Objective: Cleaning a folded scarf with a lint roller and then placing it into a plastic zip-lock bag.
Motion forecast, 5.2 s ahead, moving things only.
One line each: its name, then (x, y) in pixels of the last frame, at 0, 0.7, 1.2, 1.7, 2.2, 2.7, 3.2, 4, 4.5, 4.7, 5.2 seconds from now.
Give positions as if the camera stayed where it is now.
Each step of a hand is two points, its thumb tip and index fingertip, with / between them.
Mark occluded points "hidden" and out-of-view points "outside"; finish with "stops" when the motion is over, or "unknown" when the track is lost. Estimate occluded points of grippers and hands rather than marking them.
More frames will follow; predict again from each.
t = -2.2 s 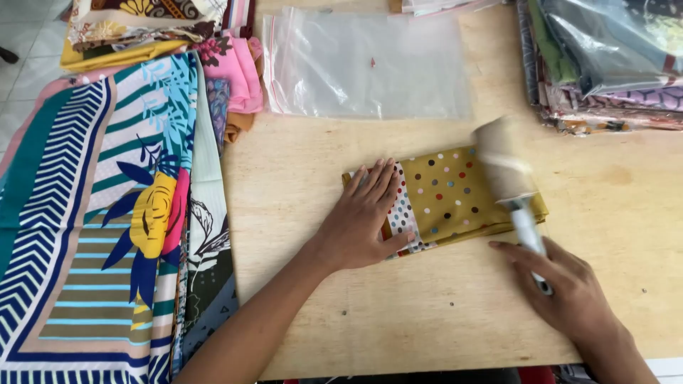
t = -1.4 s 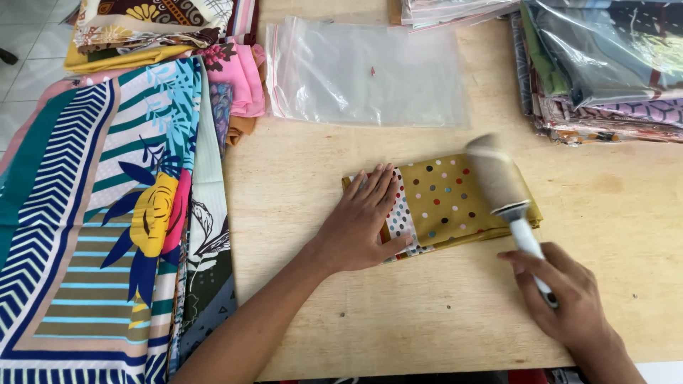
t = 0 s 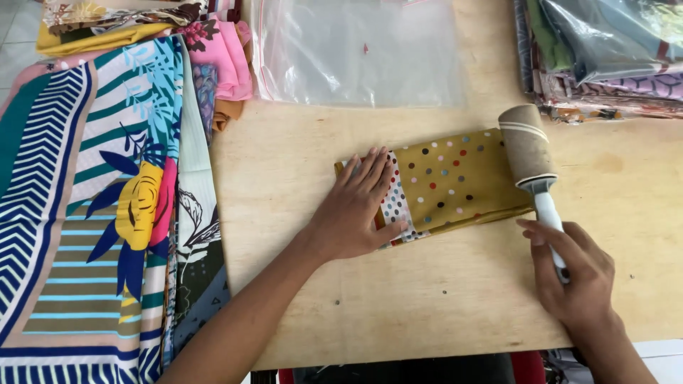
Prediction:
lint roller with white handle: (538, 185) (504, 194) (528, 187) (506, 193) (527, 181) (517, 184) (488, 190) (419, 271) (470, 250) (434, 278) (440, 293)
left hand: (408, 224)/(393, 163) (408, 225)/(395, 160) (409, 225)/(395, 164) (408, 224)/(395, 165) (410, 226)/(395, 165) (410, 222)/(398, 159) (348, 166)/(341, 120) (330, 155)/(338, 124) (350, 176)/(366, 146) (353, 178)/(375, 162) (355, 181)/(379, 164)
right hand: (541, 234)/(522, 223) (518, 244)/(511, 218) (534, 238)/(518, 219) (509, 246)/(503, 241) (524, 235)/(512, 226) (531, 240)/(513, 219) (501, 242)/(486, 228) (464, 326)/(445, 307) (521, 306)/(499, 282) (496, 324)/(470, 307) (521, 313)/(484, 317)

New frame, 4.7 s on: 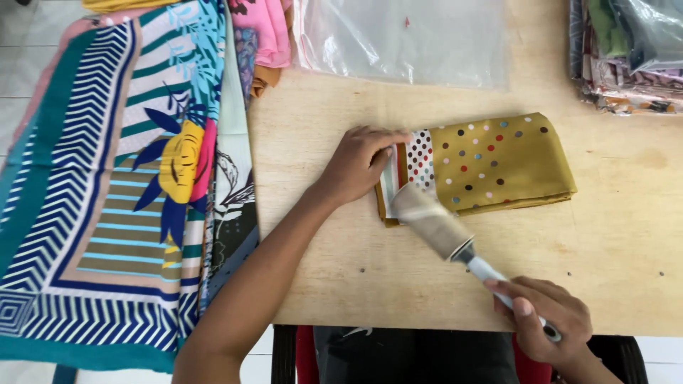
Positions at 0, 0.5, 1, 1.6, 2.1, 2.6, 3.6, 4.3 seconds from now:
lint roller with white handle: (462, 253) (466, 268) (475, 247) (479, 227) (483, 251) (492, 244) (496, 262) (496, 215)
left hand: (388, 152)/(412, 137) (389, 155)/(415, 139) (393, 153)/(418, 139) (394, 154)/(417, 139) (397, 155)/(419, 139) (398, 153)/(422, 136) (400, 149)/(426, 133) (392, 151)/(419, 124)
right hand: (521, 300)/(495, 283) (548, 291)/(508, 294) (556, 296)/(518, 294) (545, 262)/(520, 278) (572, 278)/(540, 298) (589, 278)/(541, 287) (589, 274)/(547, 308) (526, 275)/(552, 226)

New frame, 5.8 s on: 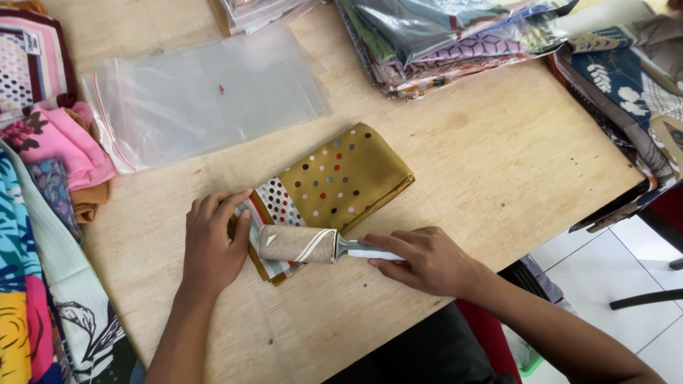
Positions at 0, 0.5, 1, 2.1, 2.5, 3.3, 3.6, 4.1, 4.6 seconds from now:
lint roller with white handle: (337, 246) (346, 263) (362, 289) (353, 262) (344, 262) (355, 284) (359, 238) (356, 239) (354, 224)
right hand: (373, 259)/(359, 239) (378, 271)/(378, 255) (413, 249)/(399, 257) (392, 231)/(404, 257) (378, 256)/(385, 255) (387, 245)/(403, 267) (407, 220)/(403, 247) (399, 218)/(397, 244) (387, 235)/(389, 232)

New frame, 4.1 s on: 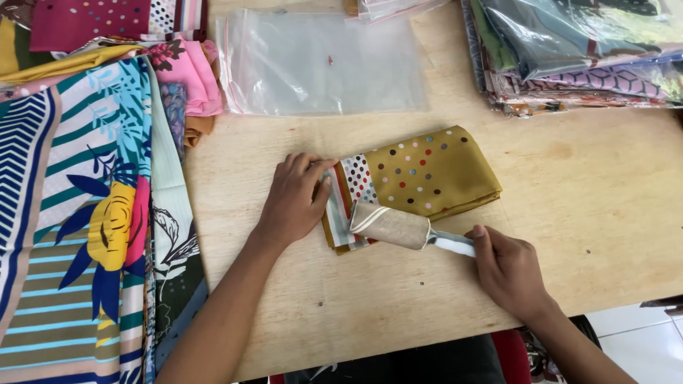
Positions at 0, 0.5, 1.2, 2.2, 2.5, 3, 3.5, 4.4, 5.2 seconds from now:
lint roller with white handle: (429, 235) (429, 221) (428, 220) (425, 221) (425, 220) (425, 221) (437, 201) (469, 90) (453, 84)
left hand: (328, 180)/(337, 164) (326, 180)/(335, 160) (326, 181)/(335, 160) (327, 181)/(334, 161) (327, 181)/(336, 160) (326, 180)/(335, 161) (326, 183)/(333, 161) (327, 182)/(334, 162) (328, 176)/(325, 144)
right hand: (483, 227)/(470, 252) (461, 241)/(461, 238) (452, 246)/(461, 241) (448, 248)/(457, 241) (449, 249)/(456, 241) (449, 250)/(455, 241) (461, 235)/(466, 236) (490, 116)/(498, 110) (507, 125)/(483, 104)

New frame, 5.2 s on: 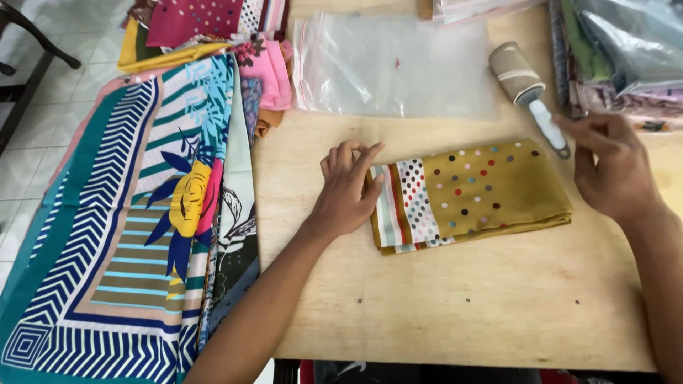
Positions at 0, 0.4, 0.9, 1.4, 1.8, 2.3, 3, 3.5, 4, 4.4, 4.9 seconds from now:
folded mustard polka-dot scarf: (467, 195) (467, 195) (467, 195) (464, 191) (460, 190) (458, 192) (459, 192) (452, 190) (452, 190) (449, 190) (439, 187)
left hand: (382, 177)/(384, 146) (380, 182)/(390, 165) (397, 194)/(407, 169) (530, 252)/(530, 196) (529, 229)/(526, 194) (524, 210)/(523, 194) (509, 185)/(516, 178) (513, 189)/(521, 178) (510, 182)/(516, 166) (514, 183)/(526, 160) (518, 194)/(538, 168)
right hand: (587, 144)/(561, 118) (551, 166)/(531, 150) (572, 190)/(527, 175) (563, 166)/(550, 137) (555, 149)/(556, 126) (555, 152)/(565, 120) (566, 158)/(552, 135) (546, 176)/(564, 174) (535, 186)/(558, 154) (530, 179)/(534, 166) (530, 179)/(525, 173)

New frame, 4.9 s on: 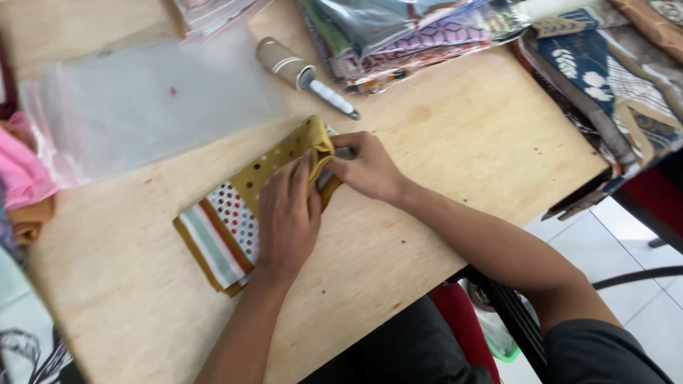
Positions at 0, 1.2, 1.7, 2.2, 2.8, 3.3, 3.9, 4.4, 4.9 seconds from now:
folded mustard polka-dot scarf: (261, 199) (265, 202) (255, 209) (258, 204) (265, 202) (270, 198) (281, 194) (282, 194) (277, 191)
clear zip-lock bag: (158, 101) (158, 101) (158, 101) (158, 101) (158, 101) (158, 101) (158, 101) (179, 108) (151, 118)
left hand: (311, 183)/(310, 154) (331, 194)/(312, 172) (301, 179)/(291, 165) (301, 182)/(297, 173) (318, 187)/(312, 176) (329, 197)/(325, 190) (150, 175)/(137, 137) (79, 174)/(98, 172) (72, 167)/(66, 144)
right hand: (321, 161)/(319, 156) (322, 160)/(314, 149) (300, 187)/(287, 152) (297, 186)/(289, 161) (303, 179)/(313, 174) (308, 159)/(329, 186) (313, 162)/(314, 170) (316, 159)/(317, 171) (309, 154)/(309, 168)

